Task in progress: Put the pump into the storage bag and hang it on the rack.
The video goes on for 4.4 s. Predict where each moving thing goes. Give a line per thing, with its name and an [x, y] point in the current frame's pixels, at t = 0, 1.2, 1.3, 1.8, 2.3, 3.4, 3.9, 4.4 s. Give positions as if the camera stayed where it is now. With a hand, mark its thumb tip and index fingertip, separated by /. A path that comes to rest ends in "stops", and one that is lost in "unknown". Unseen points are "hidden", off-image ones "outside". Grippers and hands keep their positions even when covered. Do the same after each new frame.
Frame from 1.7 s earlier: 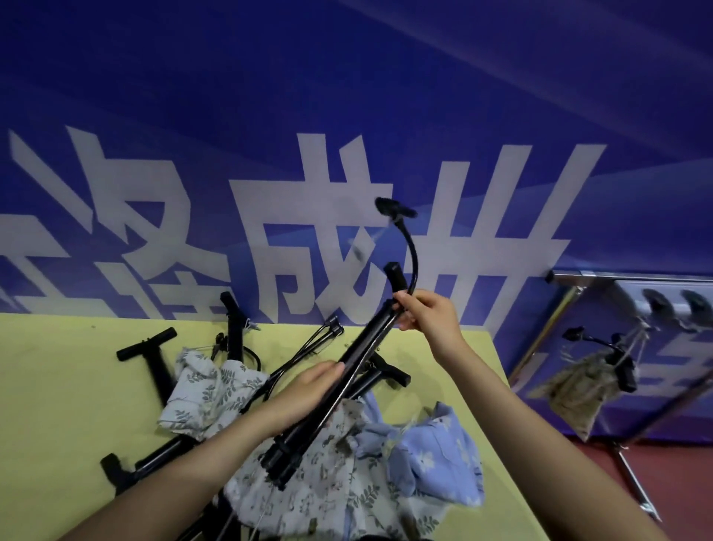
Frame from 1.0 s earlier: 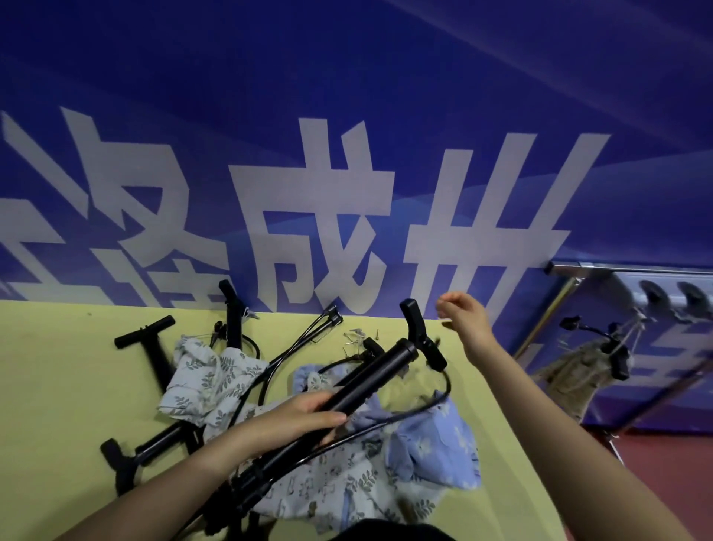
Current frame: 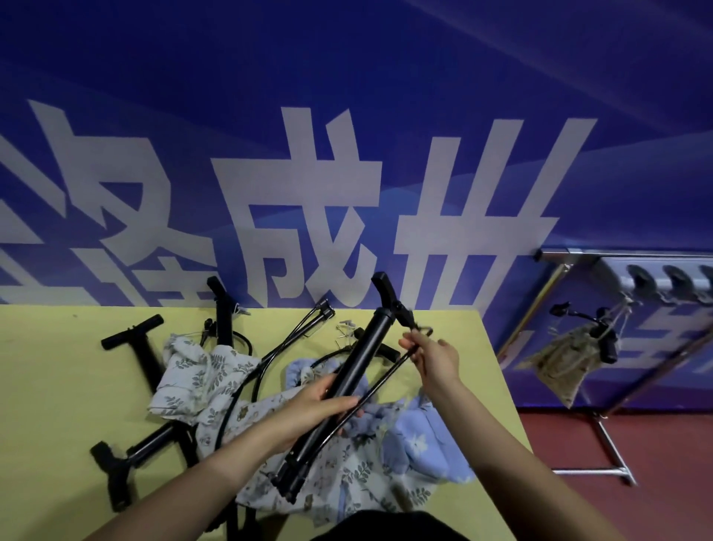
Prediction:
black hand pump: [341, 386] [337, 401] [335, 401] [323, 405] [316, 414] [296, 364] [296, 352] [288, 342]
left hand: [361, 401]/[359, 381] [350, 406]/[355, 404] [345, 409]/[354, 402] [332, 413]/[342, 405] [337, 389]/[339, 406] [304, 346]/[306, 351] [311, 345]/[304, 334] [318, 334]/[325, 340]
right hand: [412, 339]/[429, 338] [404, 317]/[413, 336] [402, 322]/[415, 340] [398, 327]/[396, 345] [396, 331]/[390, 357] [357, 410]/[351, 441] [336, 408]/[331, 395] [353, 368]/[344, 363]

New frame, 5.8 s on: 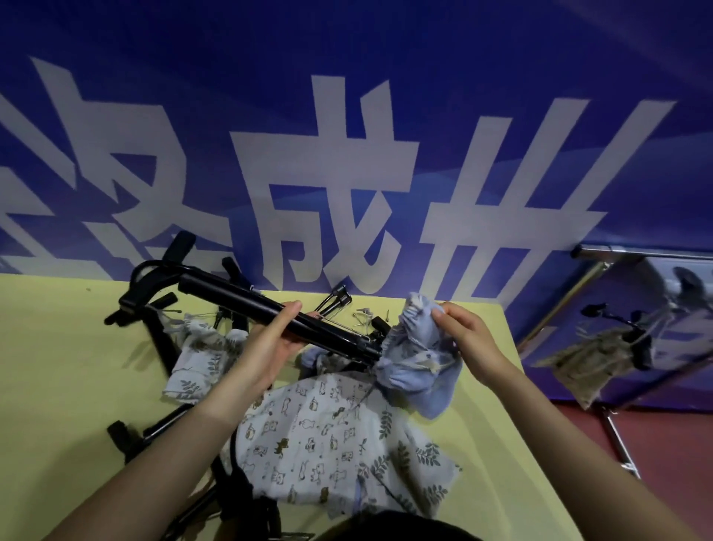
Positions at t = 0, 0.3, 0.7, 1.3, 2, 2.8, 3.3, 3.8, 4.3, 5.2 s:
black hand pump: [265, 312] [286, 316] [297, 331] [294, 313] [325, 305] [389, 306] [415, 301] [408, 352] [409, 355] [398, 356]
blue floral drawstring bag: [420, 357] [425, 391] [419, 390] [416, 380] [411, 349] [392, 422] [403, 377] [411, 404] [397, 410] [394, 403]
left hand: [306, 305]/[307, 311] [323, 312]/[327, 315] [336, 330]/[339, 327] [351, 313]/[346, 309] [384, 326]/[378, 323] [352, 303]/[364, 306] [362, 306]/[375, 310] [383, 297]/[404, 295] [369, 290]/[386, 291] [372, 290]/[387, 295]
right hand: [430, 310]/[432, 332] [412, 336]/[424, 348] [407, 337]/[417, 336] [420, 317]/[437, 330] [405, 298]/[387, 313] [396, 317]/[386, 302] [430, 315]/[421, 304] [451, 342]/[444, 352] [441, 315]/[412, 312] [425, 324]/[425, 341]

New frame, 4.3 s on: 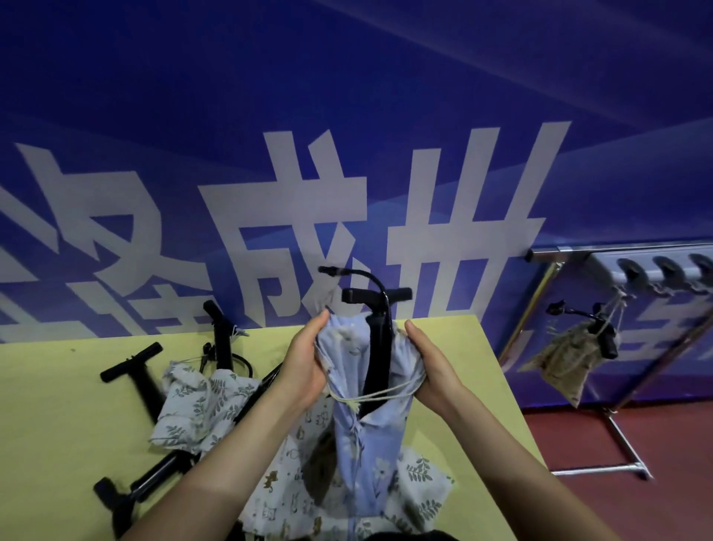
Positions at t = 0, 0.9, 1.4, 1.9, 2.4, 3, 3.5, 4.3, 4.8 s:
black hand pump: [378, 368] [368, 371] [388, 366] [386, 371] [391, 375] [390, 380] [348, 385] [350, 386] [376, 381]
blue floral drawstring bag: [370, 422] [368, 416] [380, 415] [375, 412] [376, 411] [377, 419] [368, 424] [380, 420] [392, 414]
left hand: [332, 312]/[350, 310] [337, 311]/[353, 315] [352, 303]/[358, 307] [345, 310]/[366, 315] [349, 347]/[330, 370] [311, 327]/[324, 325] [318, 337]/[324, 338] [317, 333]/[320, 339] [355, 323]/[355, 332]
right hand: [402, 327]/[378, 328] [389, 337]/[390, 352] [420, 307]/[391, 318] [400, 315]/[384, 323] [401, 333]/[398, 339] [397, 346]/[400, 351] [402, 370]/[390, 351] [422, 351]/[434, 366] [437, 324]/[435, 331]

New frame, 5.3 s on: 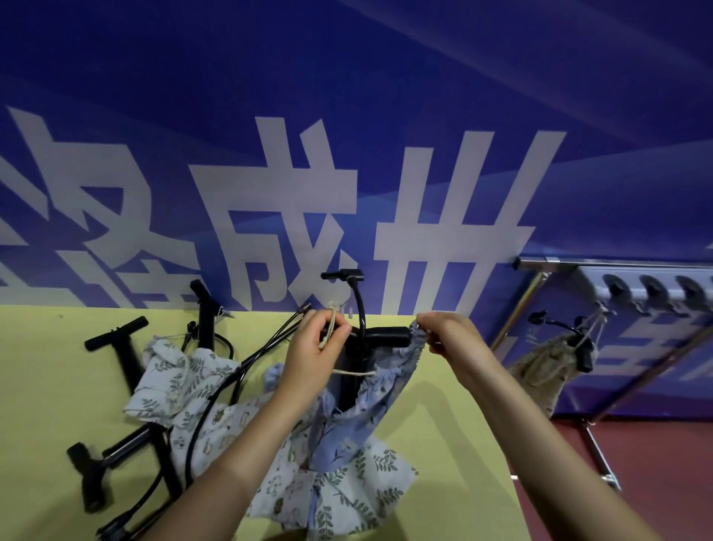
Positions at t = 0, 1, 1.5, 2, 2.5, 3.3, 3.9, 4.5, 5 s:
black hand pump: [351, 382] [350, 356] [360, 341] [365, 353] [361, 330] [390, 363] [379, 357] [379, 366] [412, 332]
blue floral drawstring bag: [359, 407] [367, 391] [408, 371] [372, 393] [390, 384] [406, 397] [392, 388] [387, 414] [428, 361]
left hand: [346, 325]/[347, 331] [300, 283]/[321, 286] [316, 281]/[341, 286] [336, 265]/[373, 263] [348, 330]/[348, 297] [377, 348]/[361, 300] [362, 323]/[351, 312] [358, 322]/[374, 310] [372, 322]/[347, 281]
right hand: [416, 317]/[417, 329] [412, 300]/[405, 310] [408, 278]/[395, 269] [339, 314]/[330, 311] [370, 288]/[368, 297] [394, 299]/[378, 303] [423, 276]/[410, 283] [385, 308]/[379, 321] [411, 256]/[403, 274]

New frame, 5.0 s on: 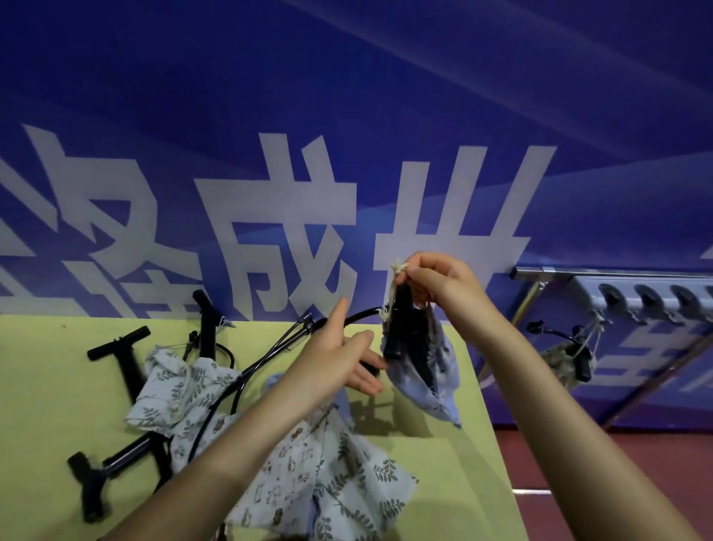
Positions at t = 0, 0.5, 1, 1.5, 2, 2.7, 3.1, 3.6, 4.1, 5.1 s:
black hand pump: [410, 340] [450, 366] [588, 391] [673, 400] [619, 373] [607, 369] [606, 352] stops
blue floral drawstring bag: [426, 368] [425, 406] [589, 445] [666, 433] [602, 400] [574, 391] [573, 397] stops
white animal-print drawstring bag: [273, 480] [273, 480] [273, 480] [273, 480] [273, 480] [273, 480] [273, 480] [273, 480] [281, 460] [279, 435]
left hand: [370, 330]/[346, 290] [457, 306]/[468, 297] [609, 336]/[607, 343] [704, 349]/[694, 352] [637, 329]/[643, 339] [626, 325]/[619, 332] [579, 318]/[579, 313] [367, 380]/[367, 374] [244, 428]/[220, 420] [251, 398]/[251, 412]
right hand: [408, 265]/[399, 282] [469, 287]/[461, 302] [649, 310]/[647, 322] outside [662, 324]/[662, 329] [636, 324]/[630, 327] [604, 313]/[601, 316] [444, 405]/[433, 416] [342, 436]/[345, 442] [314, 426]/[314, 443]

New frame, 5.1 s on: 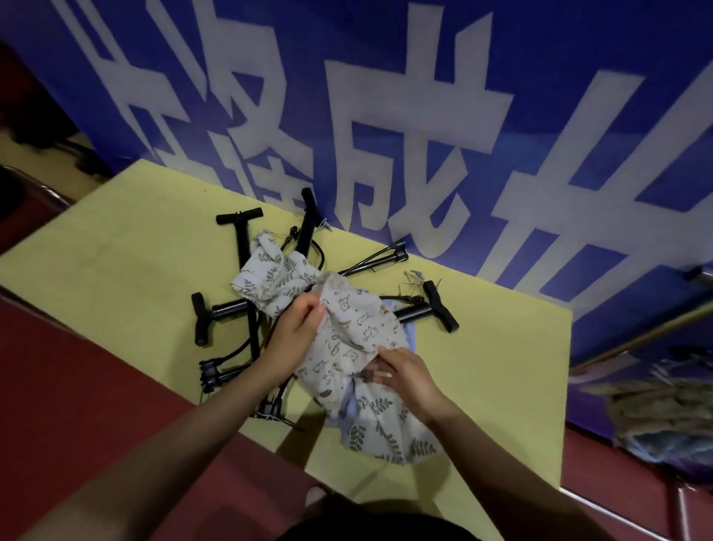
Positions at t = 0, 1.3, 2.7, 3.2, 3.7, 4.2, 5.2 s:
white animal-print drawstring bag: [345, 340] [372, 351] [387, 316] [383, 339] [398, 335] [369, 321] [369, 379]
left hand: [327, 303]/[324, 314] [317, 296]/[329, 310] [347, 261]/[372, 276] [358, 284]/[370, 305] [351, 274]/[374, 284] [338, 260]/[363, 281] [364, 288]/[361, 302]
right hand: [377, 348]/[372, 363] [362, 300]/[350, 304] [427, 330]/[425, 314] [436, 344]/[430, 350] [443, 353]/[421, 335] [415, 338]/[410, 337] [445, 285]/[445, 291]

